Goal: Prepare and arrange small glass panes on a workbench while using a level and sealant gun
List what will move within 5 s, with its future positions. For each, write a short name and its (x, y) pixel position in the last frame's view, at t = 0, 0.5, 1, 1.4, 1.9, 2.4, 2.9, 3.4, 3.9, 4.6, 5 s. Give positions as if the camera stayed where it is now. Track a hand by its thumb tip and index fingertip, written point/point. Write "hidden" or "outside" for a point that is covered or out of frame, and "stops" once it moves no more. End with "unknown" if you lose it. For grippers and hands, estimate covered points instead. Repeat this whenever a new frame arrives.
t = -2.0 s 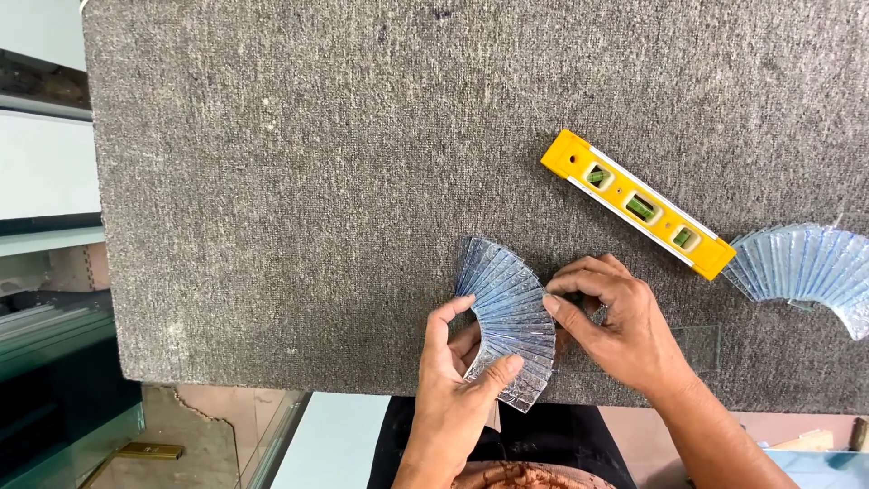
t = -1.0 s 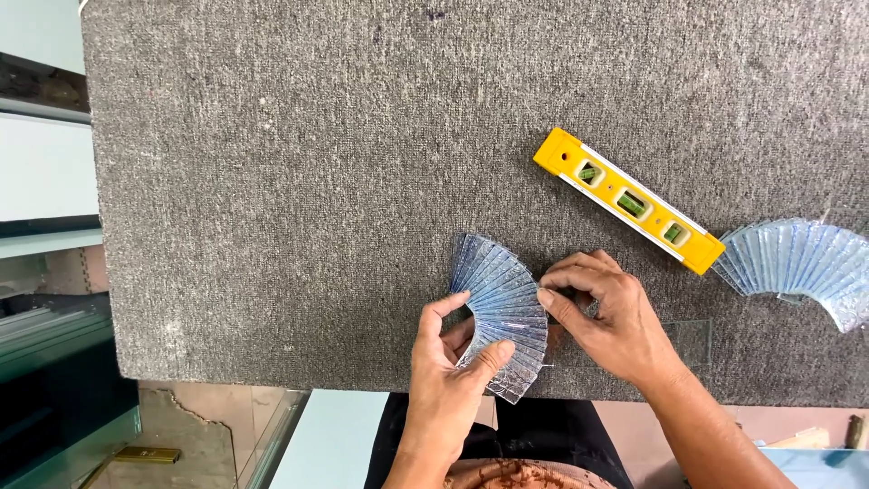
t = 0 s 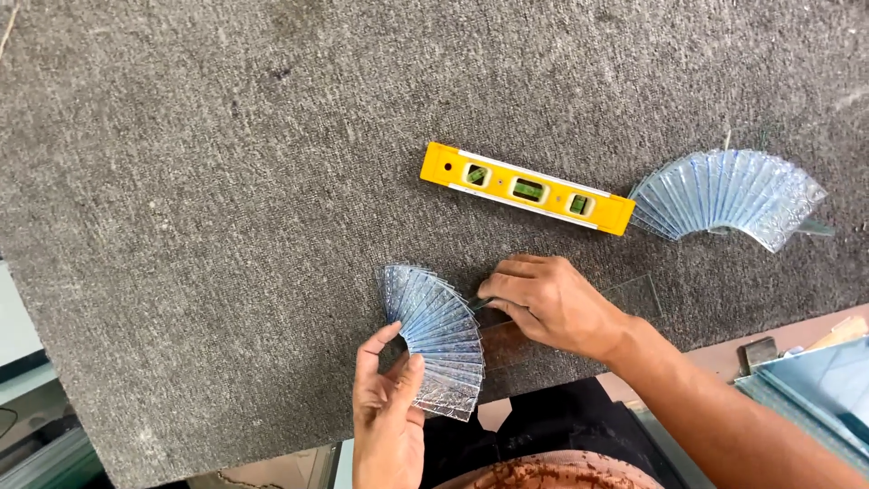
rectangular clear glass pane: (508, 344) (508, 344) (508, 344) (523, 351) (508, 374) (501, 380) (496, 376) (499, 372) (499, 364) (503, 373) (503, 373)
left hand: (417, 361)/(395, 326) (416, 363)/(394, 326) (415, 366)/(395, 325) (410, 358)/(398, 329) (420, 357)/(399, 328) (421, 356)/(401, 327) (418, 356)/(400, 326) (418, 353)/(400, 326) (410, 355)/(393, 336) (386, 363)/(378, 350) (367, 369)/(359, 360)
right hand: (486, 302)/(480, 296) (487, 294)/(472, 287) (526, 335)/(529, 294) (532, 359)/(537, 342) (539, 377)/(519, 358) (505, 374)/(495, 365) (492, 378)/(488, 362) (511, 372)/(500, 360) (506, 378)/(499, 356) (532, 389)/(526, 352) (573, 350)/(561, 322)

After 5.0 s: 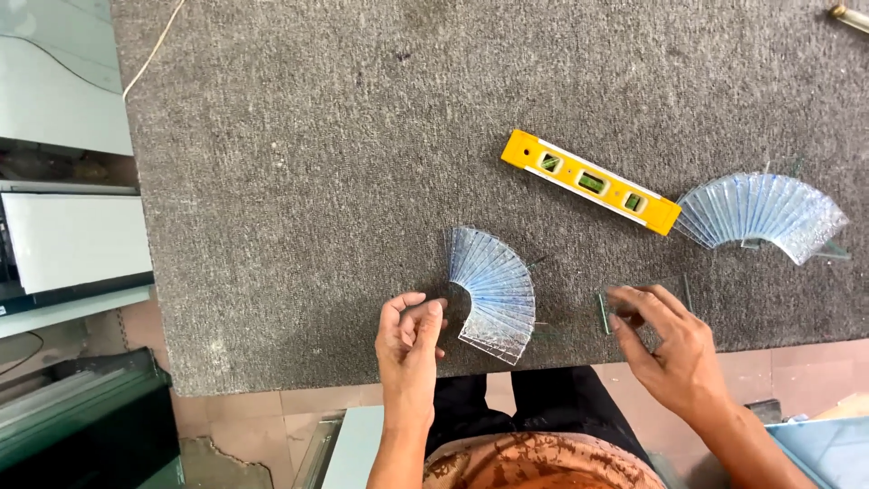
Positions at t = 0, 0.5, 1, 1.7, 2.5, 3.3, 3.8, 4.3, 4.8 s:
yellow spirit level: (591, 182) (591, 182) (586, 175) (519, 325) (502, 308) (513, 327) (513, 327) (514, 310) (526, 292)
left hand: (433, 308)/(424, 302) (412, 317)/(405, 312) (378, 386)/(369, 381) (461, 446)/(454, 442) outside outside outside/(445, 474) outside/(450, 483) outside/(443, 483)
right hand: (615, 319)/(607, 294) (632, 288)/(628, 264) (618, 197)/(626, 157) (561, 344)/(584, 343) (534, 330)/(547, 323) (585, 342)/(586, 329) (651, 372)/(644, 350) (583, 339)/(593, 321) (586, 334)/(595, 312)

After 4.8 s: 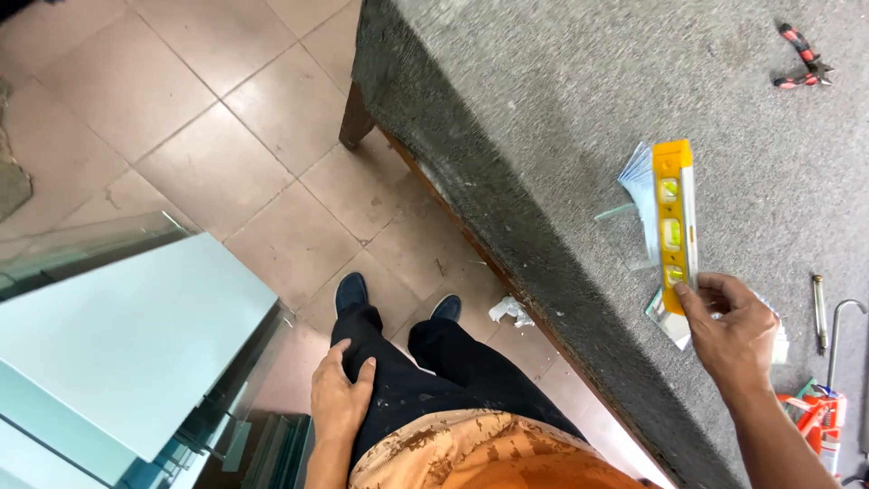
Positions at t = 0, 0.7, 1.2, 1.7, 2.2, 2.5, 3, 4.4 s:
fan-shaped blue glass assembly: (639, 194) (639, 194) (639, 194) (653, 213) (656, 218) (674, 195) (651, 192) (647, 202)
yellow spirit level: (675, 228) (718, 199) (729, 207) stops
small clear glass piece: hidden hidden hidden hidden (687, 198) (687, 198) hidden (685, 217)
left hand: (370, 361)/(348, 341) (648, 181)/(648, 154) (657, 156)/(674, 129) (680, 187)/(683, 177) (675, 195)/(674, 189) (685, 175)/(691, 176) (660, 180)/(663, 195) (680, 200)/(680, 209)
right hand: (680, 287)/(691, 281) (714, 246)/(740, 239) (647, 243)/(695, 232) (629, 239)/(668, 236) (643, 235)/(683, 231) (667, 216)/(722, 194) (674, 209)/(720, 189) (671, 232)/(688, 207)

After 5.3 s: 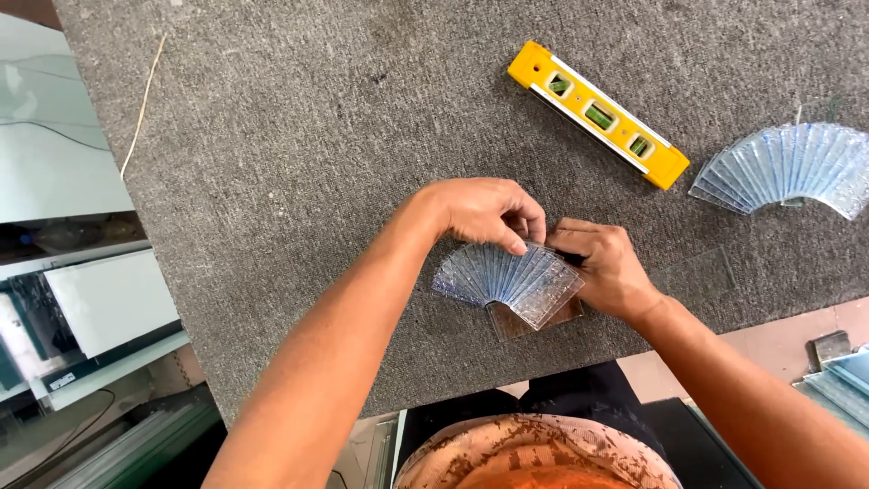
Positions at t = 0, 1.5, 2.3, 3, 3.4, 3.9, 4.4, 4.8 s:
small clear glass piece: (558, 250) (597, 188) stops
left hand: (524, 254)/(541, 245) (514, 245)/(530, 223) (508, 321)/(504, 319) (532, 294)/(504, 295) (519, 290)/(501, 294) (517, 294)/(497, 298) (511, 295)/(497, 299) (519, 304)/(493, 306)
right hand: (543, 264)/(539, 261) (521, 253)/(509, 239) (529, 280)/(520, 266) (548, 277)/(535, 263) (542, 288)/(534, 275) (541, 283)/(535, 282) (537, 288)/(529, 284) (536, 291)/(530, 286)

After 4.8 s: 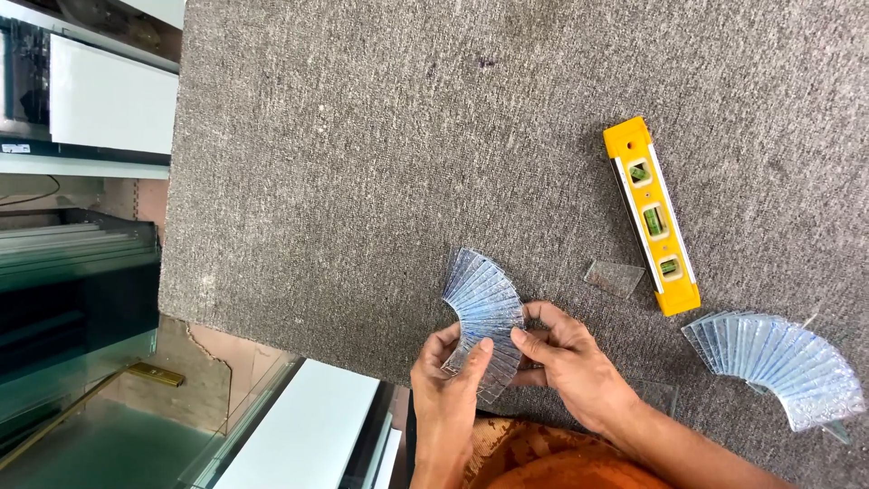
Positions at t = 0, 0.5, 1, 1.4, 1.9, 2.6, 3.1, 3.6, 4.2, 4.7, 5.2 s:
small clear glass piece: (614, 278) (614, 278) (614, 278) (614, 278) (609, 280) (535, 308) (535, 309) (540, 320) stops
rectangular clear glass pane: hidden hidden hidden hidden (528, 354) (528, 354) (528, 354) (525, 361) (534, 389) (540, 387) (526, 386)
left hand: (491, 338)/(465, 323) (490, 343)/(472, 326) (484, 341)/(465, 340) (473, 351)/(457, 332) (467, 354)/(452, 337) (462, 351)/(450, 335) (462, 353)/(452, 337) (456, 348)/(449, 338) (458, 343)/(456, 342) (458, 342)/(458, 345) (461, 344)/(456, 351)
right hand: (509, 333)/(506, 324) (511, 330)/(507, 326) (509, 331)/(508, 327) (517, 335)/(510, 324) (616, 297)/(631, 280) (560, 315)/(536, 298) (542, 319)/(534, 294) (526, 376)/(536, 338) (557, 402)/(559, 389) (573, 403)/(571, 410) (538, 388)/(538, 391)

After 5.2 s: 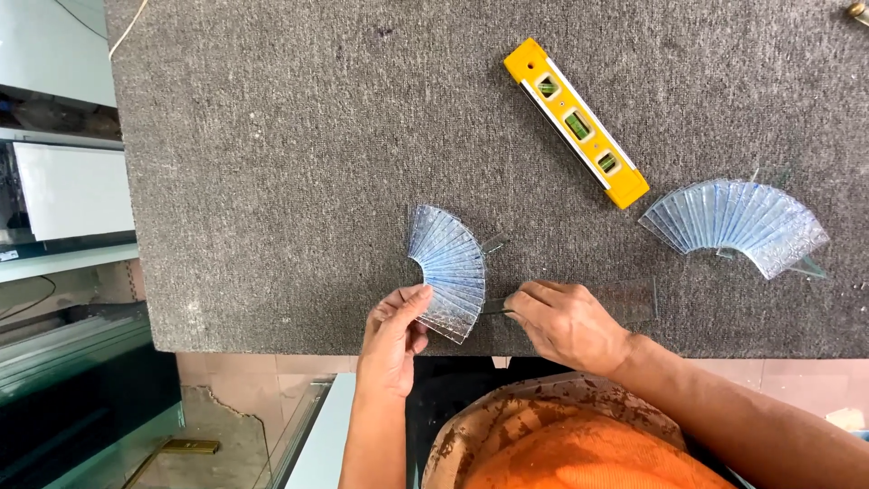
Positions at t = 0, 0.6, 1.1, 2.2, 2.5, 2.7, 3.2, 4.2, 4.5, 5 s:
fan-shaped blue glass assembly: (451, 269) (451, 269) (451, 271) hidden hidden hidden (432, 255) stops
yellow spirit level: (576, 124) (576, 124) (576, 124) hidden hidden (566, 111) (600, 80) (450, 287) (448, 286) (468, 293)
right hand: (512, 310)/(515, 314) (499, 315)/(501, 313) (499, 317)/(494, 299) outside outside (814, 82)/(809, 87) (585, 120)/(621, 81) (444, 312)/(446, 301) (441, 311)/(443, 298) (575, 357)/(592, 328)

